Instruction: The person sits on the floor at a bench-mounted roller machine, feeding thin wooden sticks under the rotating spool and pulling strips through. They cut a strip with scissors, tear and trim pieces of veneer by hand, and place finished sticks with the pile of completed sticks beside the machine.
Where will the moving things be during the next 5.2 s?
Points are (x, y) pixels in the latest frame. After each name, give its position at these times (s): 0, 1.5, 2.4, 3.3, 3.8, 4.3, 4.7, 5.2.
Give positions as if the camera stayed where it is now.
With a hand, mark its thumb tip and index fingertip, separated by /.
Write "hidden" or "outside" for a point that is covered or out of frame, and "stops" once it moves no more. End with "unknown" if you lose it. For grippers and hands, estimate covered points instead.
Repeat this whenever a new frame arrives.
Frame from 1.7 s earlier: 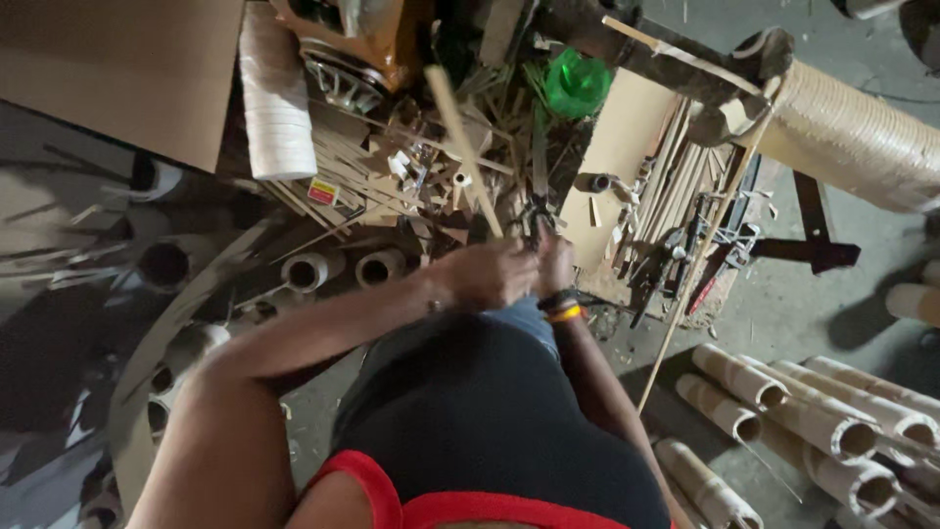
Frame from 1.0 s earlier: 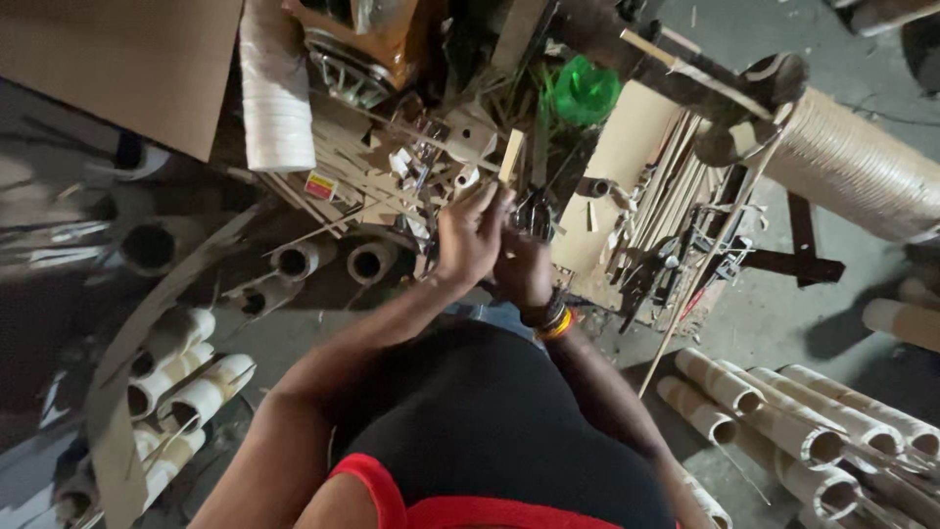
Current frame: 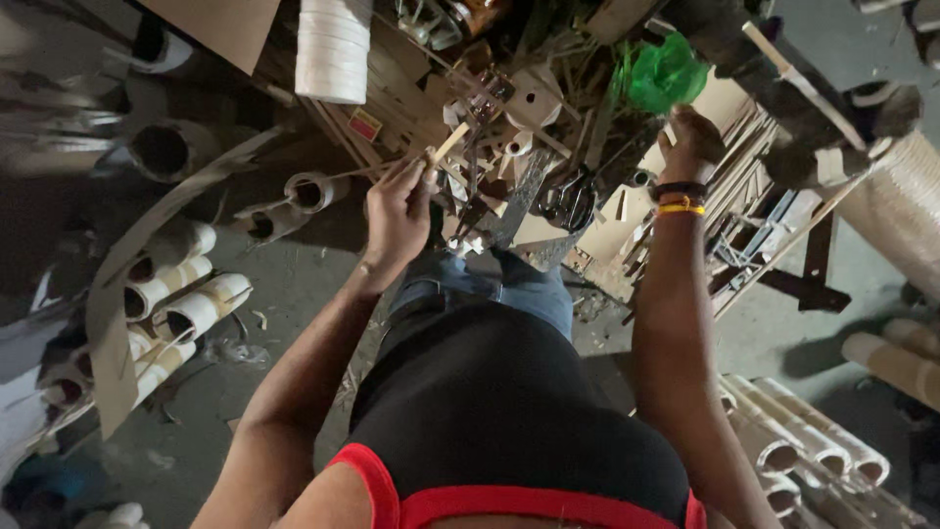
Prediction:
thin flat wooden strip: (444, 150) (555, 334) (531, 386) hidden hidden (429, 212) (448, 321) hidden
white ribbon strip: hidden hidden hidden hidden hidden (500, 165) (522, 302) (717, 365)
left hand: (431, 174)/(431, 155) (523, 346)/(534, 342) (497, 387)/(512, 387) (445, 232)/(437, 221) (467, 85)/(457, 67) (482, 167)/(471, 102) (514, 306)/(520, 226) (318, 303)/(309, 215)
right hand: (681, 99)/(682, 103) (586, 368)/(609, 362) (579, 425)/(570, 428) (588, 382)/(592, 378) (595, 358)/(600, 352) (541, 326)/(595, 300) (565, 328)/(581, 319) (838, 437)/(826, 432)

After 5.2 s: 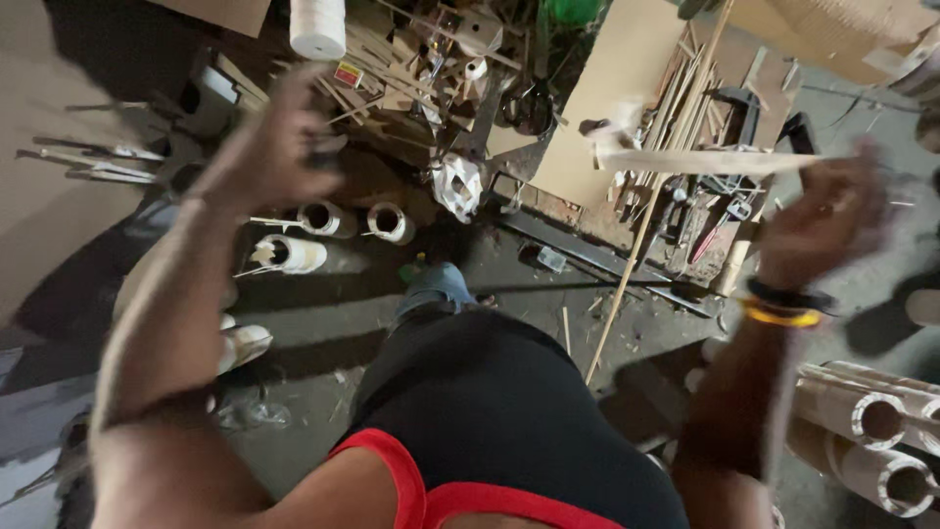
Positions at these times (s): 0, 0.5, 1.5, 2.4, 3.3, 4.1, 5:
thin flat wooden strip: hidden hidden (284, 245) hidden (311, 100) (300, 118) (395, 89)
white ribbon strip: (690, 159) (630, 235) (466, 235) (373, 159) (424, 165) (420, 174) (518, 111)
crumpled white ribbon strip: (629, 146) (629, 146) (629, 146) (629, 146) (629, 146) (646, 164) (812, 77)
left hand: (328, 177)/(314, 75) (543, 254)/(555, 189) (342, 234)/(343, 227) (329, 156)/(326, 147) (389, 148)/(379, 154) (379, 162)/(369, 163) (501, 75)/(517, 44)
right hand: (821, 168)/(809, 169) (646, 209)/(663, 154) (630, 222)/(624, 196) (635, 206)/(660, 192) (731, 215)/(735, 201) (649, 197)/(649, 196) (852, 129)/(854, 92)

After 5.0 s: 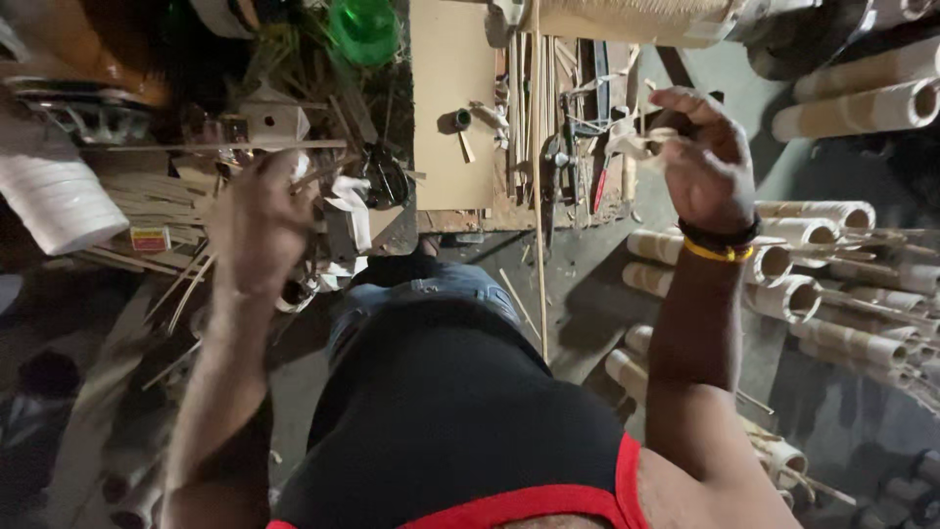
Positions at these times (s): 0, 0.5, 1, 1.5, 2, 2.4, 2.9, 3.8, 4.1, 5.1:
thin flat wooden strip: (194, 279) (398, 214) (206, 169) (345, 169) (215, 178) (104, 250) (213, 254) (382, 262) (450, 290) (512, 487)
white ribbon strip: (350, 203) (345, 210) (341, 217) (341, 217) (341, 217) (341, 217) (369, 205) (424, 240) (424, 261) (494, 389)
crumpled white ribbon strip: (624, 140) (477, 190) (429, 190) (450, 212) (376, 191) (326, 172) (288, 194) stops
left hand: (309, 188)/(307, 143) (417, 104)/(433, 116) (266, 114)/(241, 127) (408, 206)/(418, 196) (278, 134)/(276, 123) (193, 167)/(204, 160) (231, 232)/(202, 231) (374, 286)/(382, 282) (441, 318)/(446, 307) (485, 422)/(488, 412)
right hand: (678, 147)/(669, 105) (547, 179)/(516, 114) (509, 189)/(475, 110) (530, 151)/(460, 119) (481, 189)/(449, 142) (448, 148)/(435, 132) (376, 219)/(384, 206) (452, 248)/(453, 238) (472, 301)/(457, 289) (570, 421)/(541, 419)

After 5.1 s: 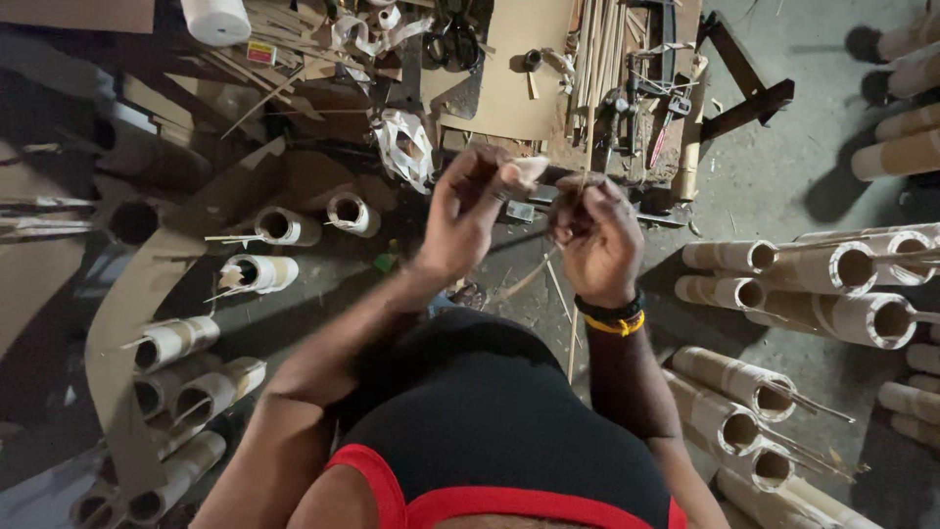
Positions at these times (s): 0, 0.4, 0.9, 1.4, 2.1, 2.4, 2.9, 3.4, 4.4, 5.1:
thin flat wooden strip: (529, 276) (517, 248) (506, 231) (447, 238) (470, 236) (472, 235) (467, 237) (467, 237) (457, 242) (449, 251)
white ribbon strip: (526, 170) (504, 175) (504, 186) (488, 178) (517, 189) (514, 179) (520, 169) (518, 178) (507, 128) (509, 130)
left hand: (512, 174)/(516, 168) (492, 176)/(495, 173) (497, 177)/(505, 176) (479, 169)/(478, 151) (491, 167)/(486, 154) (498, 177)/(504, 176) (504, 177)/(503, 168) (507, 182)/(510, 163) (492, 118)/(475, 112) (514, 128)/(508, 116)
right hand: (601, 191)/(570, 190) (625, 178)/(590, 215) (614, 157)/(577, 197) (540, 167)/(525, 146) (521, 180)/(507, 152) (530, 177)/(518, 149) (533, 176)/(525, 138) (540, 175)/(517, 137) (547, 122)/(537, 140) (524, 131)/(511, 122)

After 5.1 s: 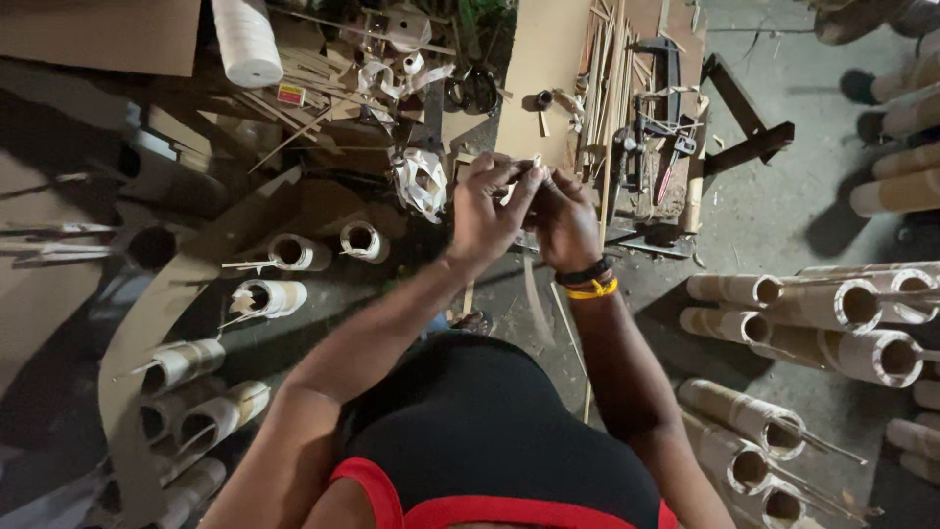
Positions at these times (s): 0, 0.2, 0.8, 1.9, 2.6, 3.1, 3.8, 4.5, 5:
thin flat wooden strip: (470, 291) (468, 289) (470, 290) (470, 298) (472, 286) (480, 192) (437, 56) outside (476, 70)
white ribbon strip: (532, 179) (529, 165) (523, 160) (542, 199) (535, 214) (550, 130) (550, 69) outside (564, 77)
left hand: (536, 178)/(530, 166) (532, 176)/(527, 161) (525, 174)/(524, 152) (529, 196)/(542, 167) (527, 175)/(531, 158) (544, 111)/(550, 100) (540, 8)/(539, 4) outside (569, 66)/(568, 57)
right hand: (544, 178)/(532, 170) (539, 170)/(524, 168) (535, 177)/(533, 158) (544, 183)/(532, 180) (535, 170)/(526, 169) (564, 110)/(558, 112) (550, 126)/(549, 139) (653, 60)/(662, 44) (571, 109)/(571, 90)

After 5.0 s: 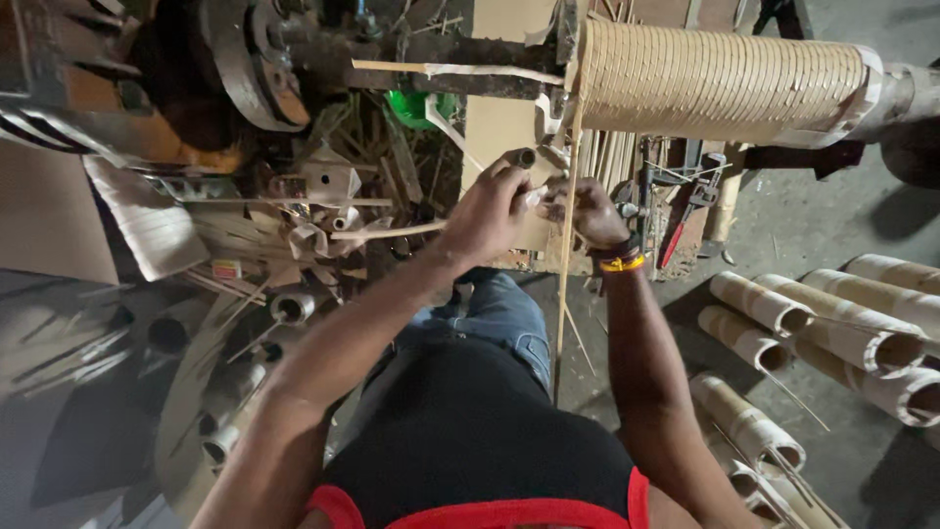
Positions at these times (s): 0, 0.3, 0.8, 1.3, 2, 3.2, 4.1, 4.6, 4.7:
thin flat wooden strip: (411, 229) (412, 237) (515, 269) (563, 272) (557, 287) (566, 282) (571, 261) stops
white ribbon strip: (529, 194) (543, 208) (597, 190) (642, 191) (495, 173) (593, 106) (575, 154) (542, 158) (549, 158)
left hand: (528, 203)/(526, 191) (532, 197)/(533, 178) (549, 170)/(548, 169) (571, 168)/(573, 166) (574, 166)/(574, 157) (587, 170)/(591, 156) (579, 172)/(581, 165) (572, 176)/(559, 171) (571, 177)/(549, 175)
right hand: (545, 213)/(544, 191) (559, 224)/(562, 200) (628, 217)/(634, 215) (702, 226)/(719, 222) (468, 162)/(505, 179) (602, 87)/(594, 68) (608, 153)/(605, 131) (568, 148)/(554, 135) (566, 148)/(551, 131)

